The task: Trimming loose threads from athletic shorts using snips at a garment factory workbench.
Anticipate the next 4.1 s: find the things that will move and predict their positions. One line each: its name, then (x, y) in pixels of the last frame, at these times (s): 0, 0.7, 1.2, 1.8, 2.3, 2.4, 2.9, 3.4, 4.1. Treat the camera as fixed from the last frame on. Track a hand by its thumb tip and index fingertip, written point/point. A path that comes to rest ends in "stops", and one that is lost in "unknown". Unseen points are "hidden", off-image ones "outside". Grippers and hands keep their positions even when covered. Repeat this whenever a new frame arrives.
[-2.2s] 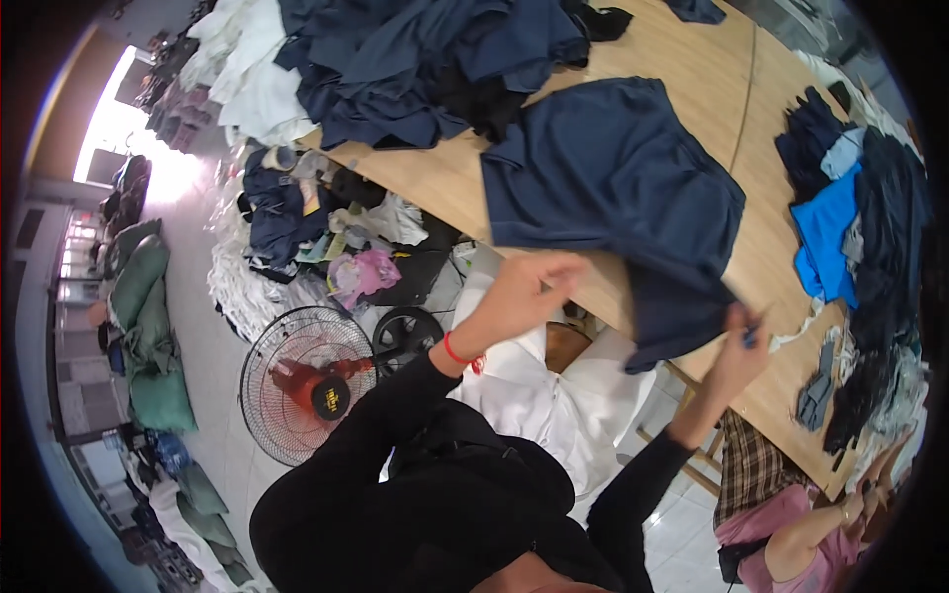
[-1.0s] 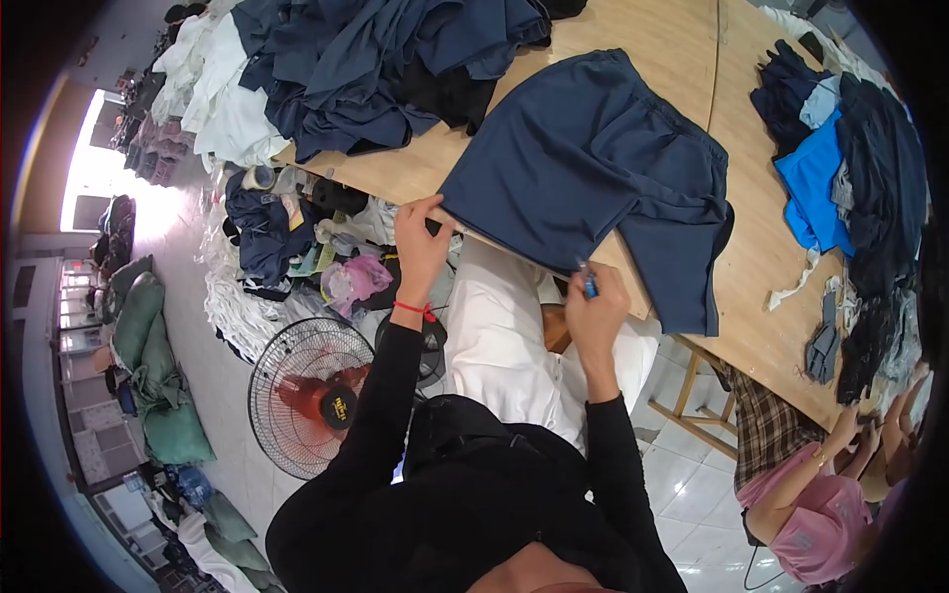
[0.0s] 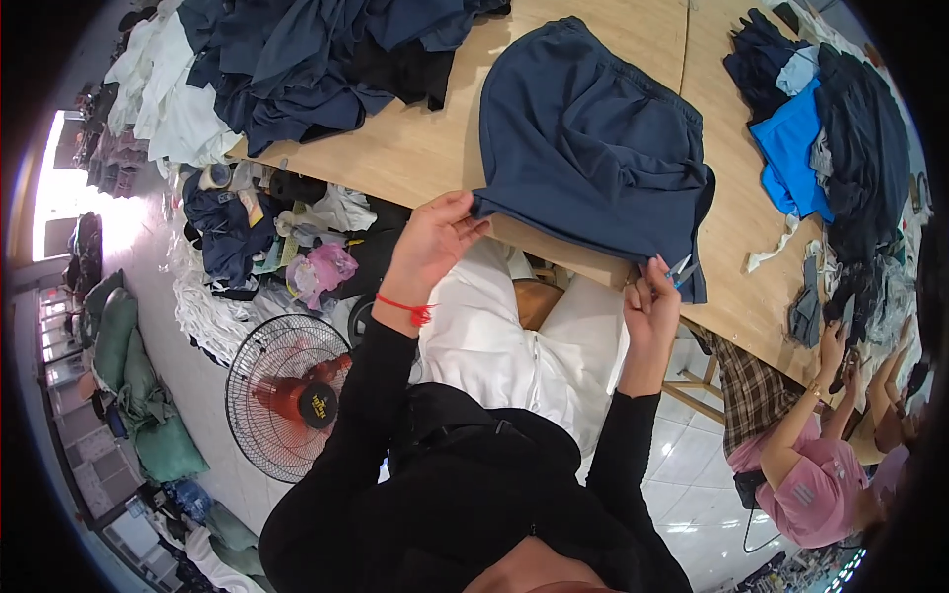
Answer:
navy athletic shorts: (593, 156) (590, 185) (603, 175) (610, 181) (640, 205) (646, 220) (640, 165) (587, 161) (633, 195)
blue-handled thread snips: (678, 273) (699, 287) (668, 294) (713, 293) (687, 294) (690, 297) (846, 225) (650, 264) (720, 279)
left hand: (466, 200)/(474, 198) (429, 204)/(443, 209) (418, 201)/(433, 172) (521, 391)/(572, 328) (549, 217)/(562, 194) (558, 202)/(555, 170) (469, 151)/(486, 136) (453, 184)/(494, 163) (544, 192)/(525, 153)
right hand: (654, 260)/(652, 256) (695, 287)/(685, 281) (669, 274)/(664, 278) (716, 292)/(712, 290) (668, 283)/(692, 276) (678, 293)/(693, 282) (840, 207)/(847, 201) (618, 243)/(622, 226) (699, 259)/(687, 246)

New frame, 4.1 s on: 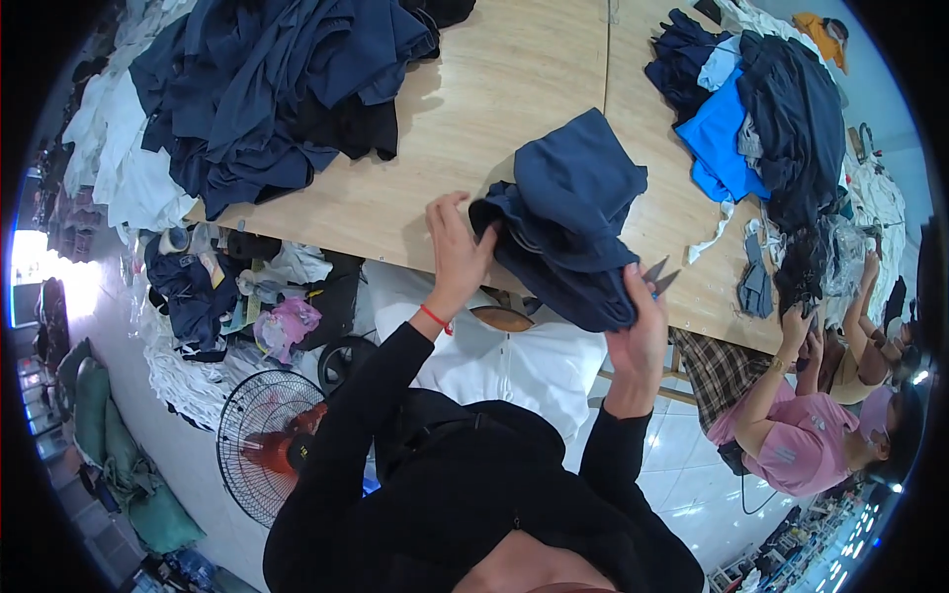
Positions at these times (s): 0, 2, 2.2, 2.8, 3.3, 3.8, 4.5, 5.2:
navy athletic shorts: (566, 219) (558, 294) (523, 297) (520, 298) (508, 290) (493, 289) (528, 291) (520, 197)
blue-handled thread snips: (655, 282) (677, 289) (607, 350) (608, 345) (576, 336) (567, 367) (657, 322) (649, 327)
left hand: (486, 228)/(463, 195) (547, 317)/(566, 274) (537, 323)/(544, 253) (516, 329)/(532, 259) (508, 298)/(515, 255) (433, 273)/(472, 238) (537, 266)/(528, 237) (504, 197)/(477, 193)
right hand: (634, 267)/(621, 258) (655, 278)/(670, 261) (565, 329)/(582, 305) (573, 319)/(573, 315) (533, 320)/(550, 301) (547, 335)/(546, 323) (630, 292)/(625, 280) (632, 316)/(626, 314)

